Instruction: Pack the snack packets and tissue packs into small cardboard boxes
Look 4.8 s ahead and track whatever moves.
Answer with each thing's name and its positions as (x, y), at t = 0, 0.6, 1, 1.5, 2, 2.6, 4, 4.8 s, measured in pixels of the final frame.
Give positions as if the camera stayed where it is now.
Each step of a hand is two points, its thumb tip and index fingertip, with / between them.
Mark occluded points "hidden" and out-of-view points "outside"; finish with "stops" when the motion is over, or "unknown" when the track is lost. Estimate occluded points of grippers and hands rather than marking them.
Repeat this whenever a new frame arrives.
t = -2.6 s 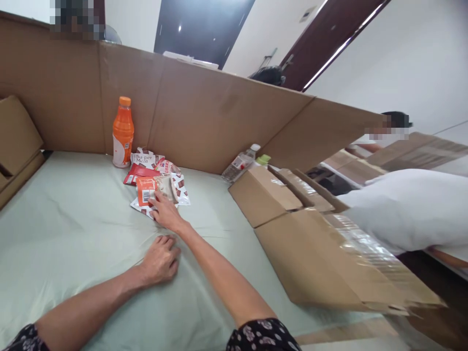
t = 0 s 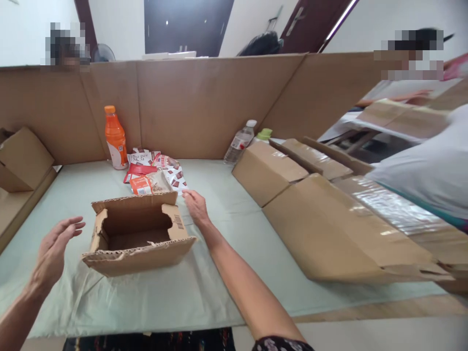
orange and beige snack packet: (149, 184) (154, 186) (140, 172) (131, 155) (136, 227) (143, 229) (135, 245) (144, 275)
small cardboard box with tape and barcode: (139, 237) (139, 237) (139, 237) (139, 237) (139, 237) (139, 237) (154, 240) (149, 256)
white Super Meal packet: (174, 178) (164, 189) stops
left hand: (76, 224)/(81, 220) (139, 186)/(139, 185) (127, 173)/(128, 172) (97, 167)/(88, 144) (117, 228)/(118, 211) (136, 254)/(137, 210) (116, 258)/(115, 250) (111, 281)/(118, 287)
right hand: (184, 192)/(179, 191) (162, 185)/(167, 185) (149, 175)/(153, 168) (150, 173)/(159, 143) (162, 230)/(160, 211) (169, 231)/(168, 234) (164, 242)/(164, 248) (159, 206)/(147, 210)

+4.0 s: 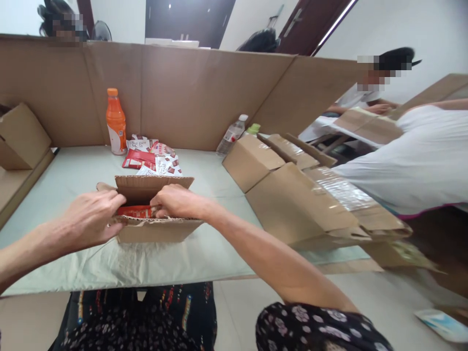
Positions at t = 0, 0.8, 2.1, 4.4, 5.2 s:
orange and beige snack packet: (139, 212) (150, 228) stops
small cardboard box with tape and barcode: (154, 213) (148, 226) (150, 230) (153, 229) (153, 219)
white Super Meal packet: (147, 172) (147, 172) (151, 191) (144, 224) (144, 224)
white Super Meal packet: (168, 166) (168, 166) (168, 166) hidden (147, 220)
left hand: (122, 222)/(120, 217) (117, 241)/(123, 247) (121, 245)/(128, 244) (120, 251)/(134, 237) (94, 190)/(96, 186)
right hand: (162, 213)/(163, 217) (163, 174)/(153, 178) (172, 202)/(177, 204) unknown

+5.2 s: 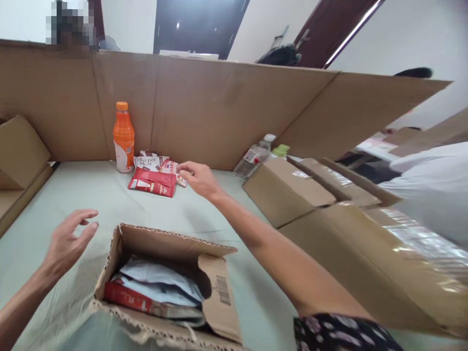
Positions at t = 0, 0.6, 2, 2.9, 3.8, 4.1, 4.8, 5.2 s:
small cardboard box with tape and barcode: (168, 288) (168, 288) (168, 288) (166, 275) (162, 268) (151, 263) (244, 201) (260, 181)
white Super Meal packet: (148, 163) (148, 163) (158, 257) (158, 257) hidden hidden hidden hidden
left hand: (92, 228)/(95, 219) (111, 225)/(112, 216) (123, 228)/(123, 223) (116, 320)/(124, 282) (117, 273)/(127, 255) (112, 292)/(111, 247) unknown
right hand: (182, 172)/(175, 172) (155, 171)/(154, 160) (181, 264)/(169, 252) (208, 254)/(198, 239) (201, 336)/(195, 281) (195, 319)/(188, 267) (260, 227)/(277, 203) (265, 198)/(292, 181)

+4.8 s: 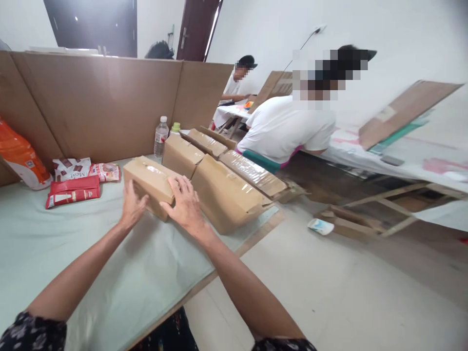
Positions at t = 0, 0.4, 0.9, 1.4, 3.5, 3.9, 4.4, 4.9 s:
small cardboard box with tape and barcode: (154, 185) (165, 164) (163, 175) stops
white Super Meal packet: (72, 170) (72, 170) (72, 170) (72, 170) (72, 170) (72, 170) (70, 179) (91, 150)
red snack packet: (74, 191) (74, 191) (74, 191) (74, 191) (69, 205) (77, 210) stops
small pink and white packet: (105, 173) (105, 173) (105, 173) (105, 173) (105, 173) (101, 183) (93, 188) (93, 188)
small plain cardboard box: outside outside outside outside hidden hidden hidden (71, 264)
right hand: (163, 202)/(166, 180) (166, 177)/(177, 159) (153, 254)/(150, 242) (136, 279)/(128, 264) (88, 197)/(88, 199) (92, 175)/(94, 174) (77, 173)/(79, 173) (105, 155)/(112, 142)

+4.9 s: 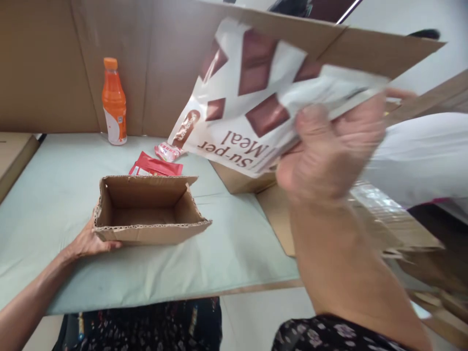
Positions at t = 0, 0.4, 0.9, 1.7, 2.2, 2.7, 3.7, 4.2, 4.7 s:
white Super Meal packet: (260, 102) (161, 194) (159, 220) (178, 227) stops
red snack packet: (156, 168) (156, 168) (156, 168) (156, 170) (186, 122) (156, 197) (149, 227) (163, 219) (163, 219)
small pink and white packet: (168, 151) (168, 151) (168, 151) (168, 151) (168, 151) (168, 151) (168, 151) (168, 151) (173, 159)
small plain cardboard box: (148, 211) (157, 228) (157, 228) (161, 212) (159, 220) (158, 228) (159, 226) (162, 221) (166, 215)
left hand: (121, 240)/(116, 200) (108, 253)/(63, 211) (141, 247)/(151, 223) (129, 242)/(140, 255) unknown
right hand: (294, 111)/(311, 96) (177, 178)/(189, 187) (173, 219)/(171, 219) (167, 166)/(164, 158) (201, 140)/(200, 141) (186, 205)/(190, 218) (167, 223)/(164, 235) (172, 149)/(173, 153) (176, 153)/(177, 154)

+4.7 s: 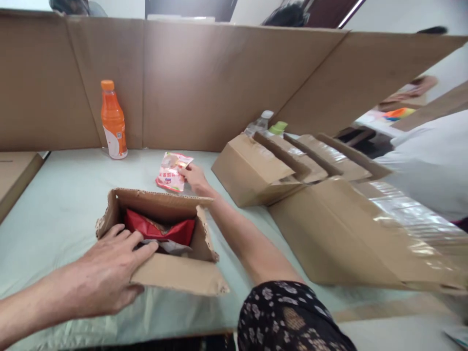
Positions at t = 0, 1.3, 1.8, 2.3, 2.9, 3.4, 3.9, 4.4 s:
small pink and white packet: (174, 173) (145, 217) (146, 228) (155, 232) (155, 232) hidden hidden hidden
small plain cardboard box: (161, 239) (158, 242) (156, 239) (153, 236) (160, 246) (154, 239) (154, 236) (149, 243)
left hand: (131, 283)/(155, 250) (171, 307)/(177, 263) (162, 306)/(166, 259) (104, 272)/(100, 220) (115, 248)/(113, 218) (122, 233)/(118, 204) (115, 255)/(120, 220) (108, 259)/(111, 224)
right hand: (176, 166)/(178, 167) (152, 225)/(151, 222) (162, 234)/(160, 234) (190, 238)/(179, 236) (201, 215)/(189, 203) (184, 229)/(175, 215) (186, 261)/(184, 220) (185, 278)/(186, 227)

